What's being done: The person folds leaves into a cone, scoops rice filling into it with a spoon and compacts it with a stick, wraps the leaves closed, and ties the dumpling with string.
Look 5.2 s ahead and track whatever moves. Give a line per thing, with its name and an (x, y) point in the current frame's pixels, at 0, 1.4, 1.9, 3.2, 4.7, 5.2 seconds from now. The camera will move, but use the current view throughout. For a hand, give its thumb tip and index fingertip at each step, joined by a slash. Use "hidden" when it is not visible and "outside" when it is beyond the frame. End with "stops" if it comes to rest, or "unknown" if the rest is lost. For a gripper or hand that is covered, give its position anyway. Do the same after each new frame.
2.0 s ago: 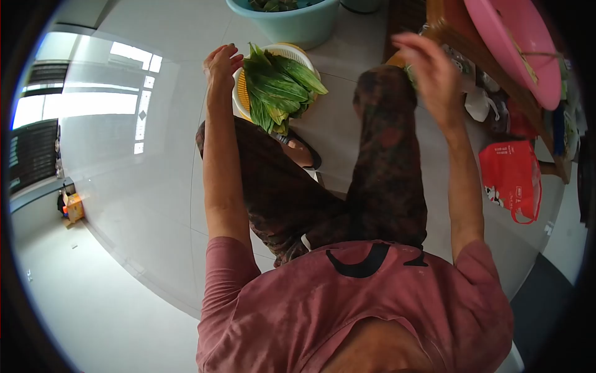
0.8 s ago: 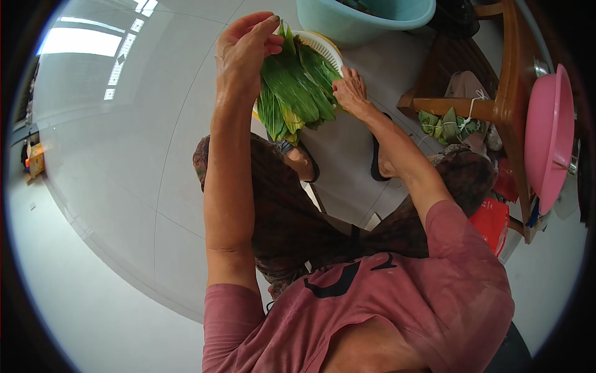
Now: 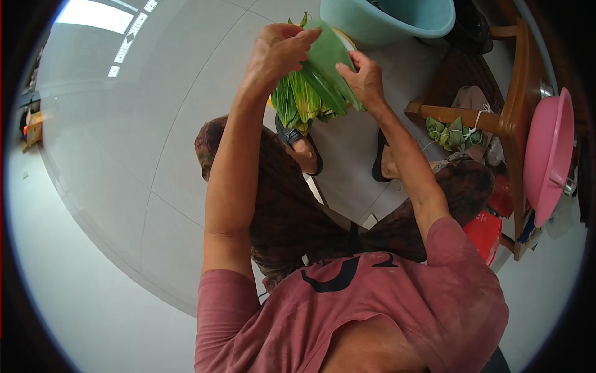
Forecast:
green bamboo wrapping leaves: (331, 65) (296, 7) (329, 18) (257, 17) (348, 8) (356, 10)
left hand: (319, 30)/(306, 36) (309, 1)/(310, 3) (338, 28)/(334, 17) (266, 6)/(262, 3) (346, 0)/(350, 2) outside
right hand: (340, 63)/(341, 55) (309, 50)/(315, 31) outside (307, 86)/(321, 70) (398, 18)/(391, 9) (388, 13)/(393, 4)

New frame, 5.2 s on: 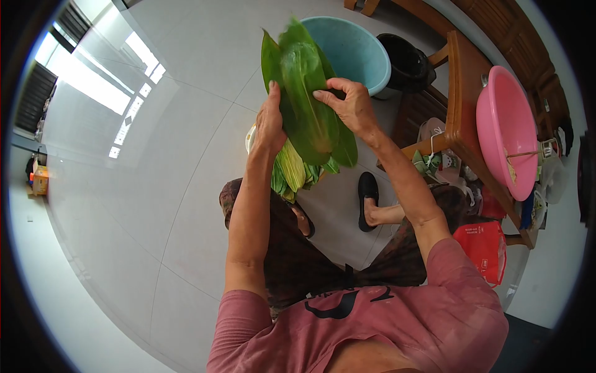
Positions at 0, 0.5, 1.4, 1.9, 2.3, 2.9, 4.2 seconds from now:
green bamboo wrapping leaves: (305, 95) (298, 93) (302, 95) (325, 91) (340, 100) (344, 103) (348, 110)
left hand: (278, 82)/(293, 86) (290, 91)/(292, 88) (299, 93)/(300, 90) (324, 113)/(322, 106) (337, 117)/(336, 106) (340, 123)/(340, 109) (343, 121)/(343, 115)
right hand: (316, 96)/(319, 87) (319, 88)/(319, 80) (315, 94)/(317, 50) (330, 69)/(319, 64) (352, 70)/(340, 62) (349, 79)/(340, 68) (344, 84)/(333, 72)

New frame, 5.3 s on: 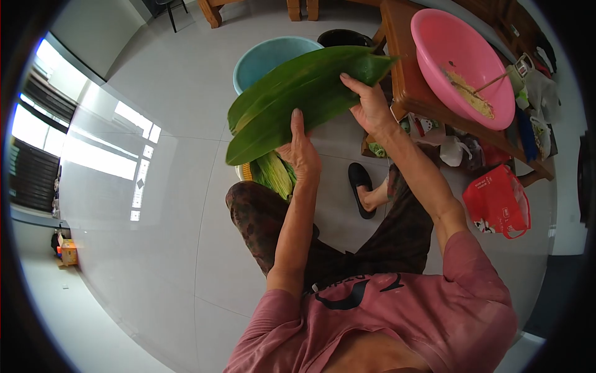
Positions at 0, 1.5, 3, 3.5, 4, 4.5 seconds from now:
green bamboo wrapping leaves: (300, 98) (226, 155) (280, 102) (316, 108) (326, 120) (349, 147)
left hand: (297, 112)/(285, 106) (220, 151)/(223, 150) (273, 145)/(283, 127) (304, 121)/(294, 113) (320, 124)/(310, 111) (335, 142)/(342, 121)
right hand: (346, 76)/(341, 65) (270, 132)/(274, 130) (307, 48)/(296, 46) (363, 92)/(360, 79) (361, 119)/(350, 102) (353, 125)/(341, 108)

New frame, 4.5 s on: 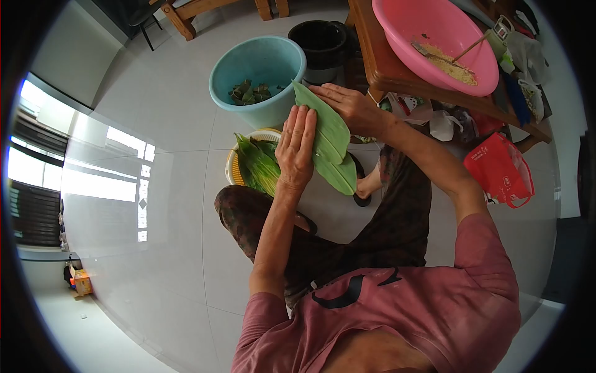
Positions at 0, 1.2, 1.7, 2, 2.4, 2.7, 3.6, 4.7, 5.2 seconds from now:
green bamboo wrapping leaves: (324, 135) (333, 65) (321, 70) (289, 93) (280, 97) (284, 97) (283, 102) (299, 121) (276, 116)
left hand: (310, 132)/(312, 110) (304, 109)/(296, 88) (293, 120)/(289, 101) (297, 123)/(296, 103) (292, 119)/(287, 106) (292, 121)/(290, 107) (289, 128)/(313, 113) (293, 120)/(297, 114) (253, 114)/(259, 106)
right hand: (325, 112)/(310, 98) (326, 76)/(318, 75) (315, 86)/(309, 82) (299, 105)/(297, 106) (287, 100)/(290, 85) (290, 95)/(293, 65) (297, 122)/(292, 110) (288, 85)/(286, 79) (314, 81)/(325, 88)

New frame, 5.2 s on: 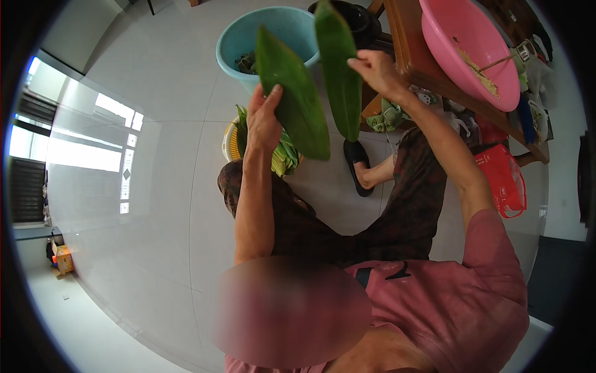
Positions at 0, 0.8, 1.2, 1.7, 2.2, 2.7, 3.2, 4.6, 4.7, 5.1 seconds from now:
green bamboo wrapping leaves: (303, 91) (317, 82) (308, 88) (317, 89) (304, 57) (317, 61) (309, 62) (351, 100) (350, 100) (393, 95)
left hand: (279, 85)/(286, 76) (289, 77)/(299, 74) (279, 78)/(290, 72) (310, 94)/(305, 80) (342, 99)/(325, 79) (303, 68)/(287, 62) (291, 69)/(277, 68) (328, 95)/(337, 74) (330, 98)/(338, 77) (365, 98)/(381, 71)
right hand: (350, 60)/(360, 70) (319, 64)/(311, 64) (313, 70)/(311, 63) (314, 61)/(302, 57) (349, 17)/(337, 12) (372, 46)/(367, 37) (363, 49)/(357, 44) (349, 86)/(342, 69) (347, 88)/(341, 71) (380, 87)/(370, 71)

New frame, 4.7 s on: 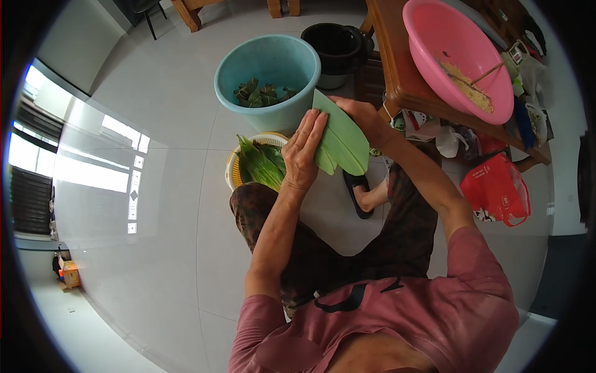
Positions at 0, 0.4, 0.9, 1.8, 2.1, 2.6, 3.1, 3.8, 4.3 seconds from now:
green bamboo wrapping leaves: (337, 135) (374, 131) (473, 40) (483, 41) (471, 25) (470, 27) (467, 23) (468, 25) (472, 31)
metal spoon: (456, 76) (456, 76) (456, 76) (456, 76) (456, 76) hidden hidden (463, 63) (459, 75)
left hand: (318, 135)/(324, 115) (347, 137)/(360, 111) (482, 67)/(467, 64) (493, 85)/(488, 72) (475, 66)/(474, 52) (476, 67)/(475, 53) (474, 62)/(470, 48) (475, 65)/(473, 52) (475, 72)/(474, 57)
right hand: (335, 123)/(328, 107) (362, 123)/(351, 110) (465, 49)/(464, 55) (468, 54)/(466, 46) (476, 60)/(473, 52) (456, 72)/(458, 74) (453, 69)/(453, 68) (474, 65)/(472, 63) (476, 88)/(472, 89)

